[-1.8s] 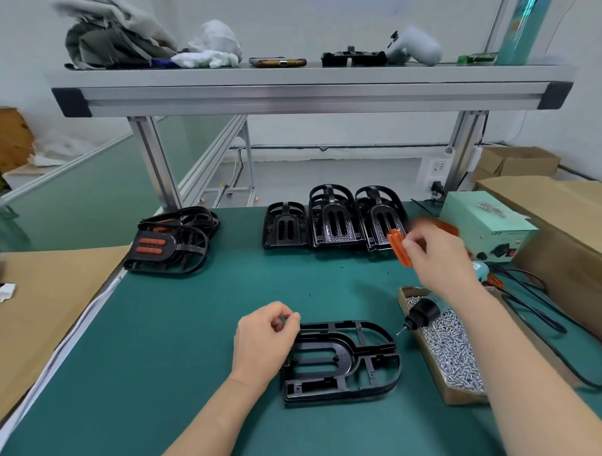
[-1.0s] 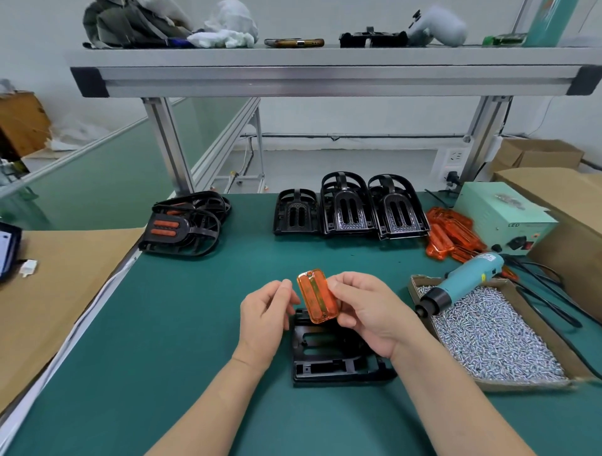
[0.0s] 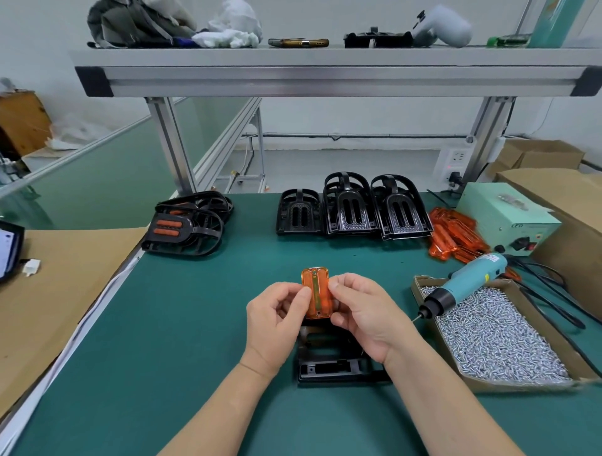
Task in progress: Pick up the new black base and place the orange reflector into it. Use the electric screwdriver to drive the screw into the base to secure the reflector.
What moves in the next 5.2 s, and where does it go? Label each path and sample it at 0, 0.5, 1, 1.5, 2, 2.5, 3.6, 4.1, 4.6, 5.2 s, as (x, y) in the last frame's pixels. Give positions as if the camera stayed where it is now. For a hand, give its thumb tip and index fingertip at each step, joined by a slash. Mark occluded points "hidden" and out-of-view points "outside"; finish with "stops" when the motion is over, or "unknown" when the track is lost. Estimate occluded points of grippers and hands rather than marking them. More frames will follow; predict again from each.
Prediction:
black pedal base: (342, 355) (342, 355) (342, 355) (342, 355) (359, 346) stops
orange reflector: (317, 292) (320, 283) (333, 300) (335, 340) (336, 343) (337, 344) (347, 344) stops
teal electric screwdriver: (466, 282) (466, 282) (466, 282) (466, 282) (466, 282) (466, 282) (466, 282) (467, 282) (476, 279) (467, 257)
small silver screw: hidden hidden hidden hidden hidden hidden (372, 290) hidden hidden (355, 308)
left hand: (306, 288)/(310, 296) (313, 293)/(313, 293) (330, 315)/(324, 286) (331, 353)/(334, 336) (333, 339)/(335, 339) (339, 335)/(350, 340) (367, 292)/(375, 283) (350, 297)/(352, 296) (345, 302)/(349, 295) (346, 306)/(350, 308)
right hand: (327, 280)/(325, 289) (339, 270)/(327, 278) (349, 286)/(341, 278) (441, 271)/(441, 278) (455, 318)/(459, 318) (457, 317)/(459, 323) (365, 294)/(379, 289) (464, 263)/(490, 270) (465, 255)/(468, 266) (448, 224)/(453, 231)

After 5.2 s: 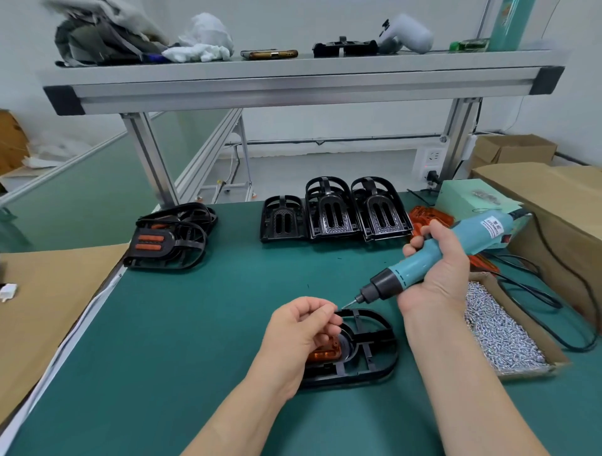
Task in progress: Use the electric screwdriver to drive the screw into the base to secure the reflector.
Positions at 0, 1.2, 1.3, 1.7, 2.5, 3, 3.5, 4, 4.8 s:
teal electric screwdriver: (437, 254) (433, 253) (434, 250) (428, 248) (427, 249) (421, 247) (407, 249) (389, 245) (391, 252)
small silver screw: (339, 310) (338, 315) (344, 319) (336, 328) (335, 328) (335, 334) (336, 340) hidden hidden
left hand: (329, 310)/(334, 311) (298, 275)/(312, 282) (315, 299)/(317, 296) (332, 338)/(333, 319) (337, 332)/(333, 335) (341, 332)/(330, 333) (321, 343)/(329, 314) stops
right hand: (422, 223)/(427, 229) (410, 220)/(419, 230) (407, 222)/(418, 232) (397, 222)/(410, 235) (396, 222)/(409, 236) (390, 223)/(400, 237) (371, 232)/(382, 246) (350, 235)/(359, 247) (354, 240)/(361, 250)

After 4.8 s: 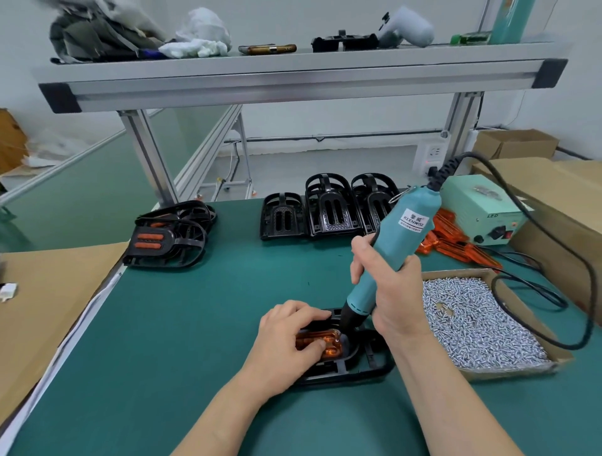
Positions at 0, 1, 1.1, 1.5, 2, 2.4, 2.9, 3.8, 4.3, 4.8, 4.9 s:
teal electric screwdriver: (392, 249) (464, 275) (461, 276) (459, 277) (460, 277) (452, 269) (427, 255) (424, 257) stops
left hand: (323, 340)/(333, 314) (417, 284)/(418, 279) (427, 286)/(428, 281) (420, 286)/(419, 294) (406, 274)/(409, 277) (369, 306)/(367, 303) (340, 315)/(343, 305) (334, 318)/(335, 303) stops
right hand: (355, 238)/(362, 248) (484, 237)/(454, 252) (482, 239)/(452, 254) (477, 239)/(447, 251) (477, 239)/(449, 251) (454, 231)/(442, 247) (425, 217)/(422, 231) (419, 218)/(415, 234) stops

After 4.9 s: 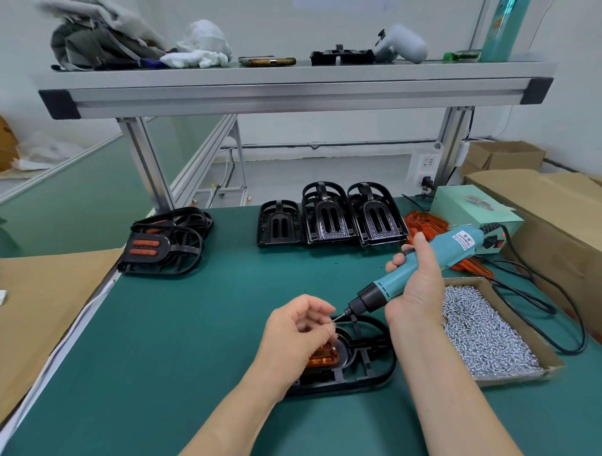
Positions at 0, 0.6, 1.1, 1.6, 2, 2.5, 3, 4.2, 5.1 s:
teal electric screwdriver: (419, 266) (416, 271) (416, 273) (411, 277) (405, 270) (361, 254) (341, 253) (328, 257) (438, 280)
small silver screw: (333, 321) (331, 324) (330, 324) (322, 323) (316, 323) hidden hidden hidden hidden
left hand: (333, 329)/(336, 313) (325, 331)/(334, 319) (324, 330)/(335, 319) (318, 317)/(328, 316) (313, 335)/(317, 311) (327, 392)/(284, 284) (326, 390)/(281, 284) (327, 388)/(286, 283) (327, 390)/(287, 286)
right hand: (411, 231)/(411, 242) (406, 237)/(406, 249) (407, 240)/(409, 249) (404, 244)/(400, 257) (395, 237)/(395, 250) (339, 231)/(344, 247) (312, 236)/(321, 254) (299, 247)/(308, 273) (434, 258)/(433, 268)

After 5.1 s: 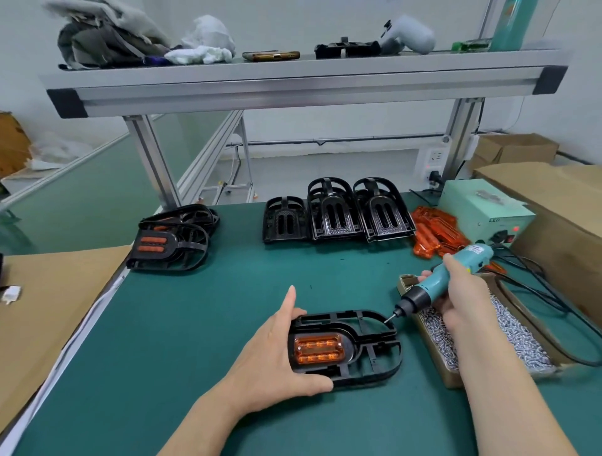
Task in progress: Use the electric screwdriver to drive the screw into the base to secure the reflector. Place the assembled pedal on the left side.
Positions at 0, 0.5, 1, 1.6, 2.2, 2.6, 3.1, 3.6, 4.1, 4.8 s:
black pedal base: (345, 350) (347, 348) (304, 305) (303, 254) (207, 253) (162, 254) (156, 260) (157, 264) (158, 270) (158, 270)
orange reflector: (319, 349) (319, 349) (286, 309) (280, 249) (187, 251) (143, 254) (137, 260) (140, 262) stops
left hand: (333, 385)/(292, 282) (359, 391)/(340, 284) (313, 332)/(297, 267) (233, 269)/(257, 284) (207, 277)/(216, 283) (156, 273)/(168, 279) (151, 269)/(165, 290) (170, 271)/(185, 298) (280, 255)/(282, 253) (282, 267)/(275, 257)
right hand: (442, 253)/(441, 263) (440, 258)/(477, 264) (386, 293)/(343, 257) (348, 252)/(352, 271) (336, 267)/(329, 264) (350, 269)/(343, 260) (352, 269)/(344, 258) (306, 303)/(298, 293) (309, 307)/(300, 304) (311, 306)/(300, 303)

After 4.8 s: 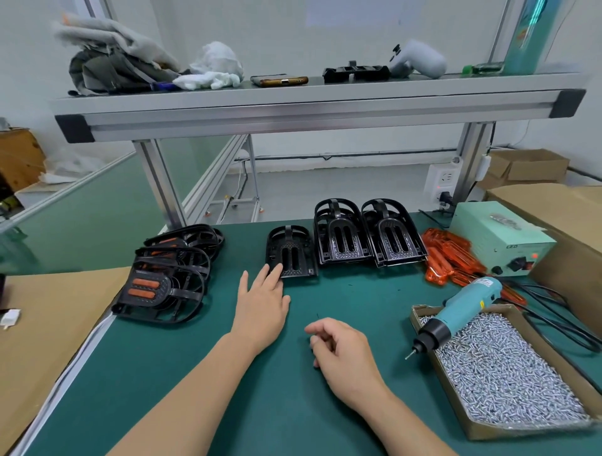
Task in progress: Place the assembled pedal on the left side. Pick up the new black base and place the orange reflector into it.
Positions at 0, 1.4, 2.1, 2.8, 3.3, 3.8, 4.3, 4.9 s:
black pedal base: (291, 252) (322, 342) (330, 353) (333, 363) (337, 375) (340, 383) stops
orange reflector: hidden hidden hidden hidden (443, 248) (347, 320) (330, 349) (323, 333)
left hand: (287, 292)/(280, 281) (275, 338)/(271, 344) (302, 325)/(315, 305) (310, 333)/(320, 318) (319, 340)/(323, 339) (330, 342)/(326, 292) (328, 365)/(326, 338) (310, 342)/(301, 304)
right hand: (317, 338)/(306, 334) (306, 344)/(316, 355) (388, 261)/(386, 265) (437, 271)/(451, 260) (466, 249)/(464, 248) (356, 307)/(350, 309) (336, 327)/(331, 334) (319, 325)/(316, 316)

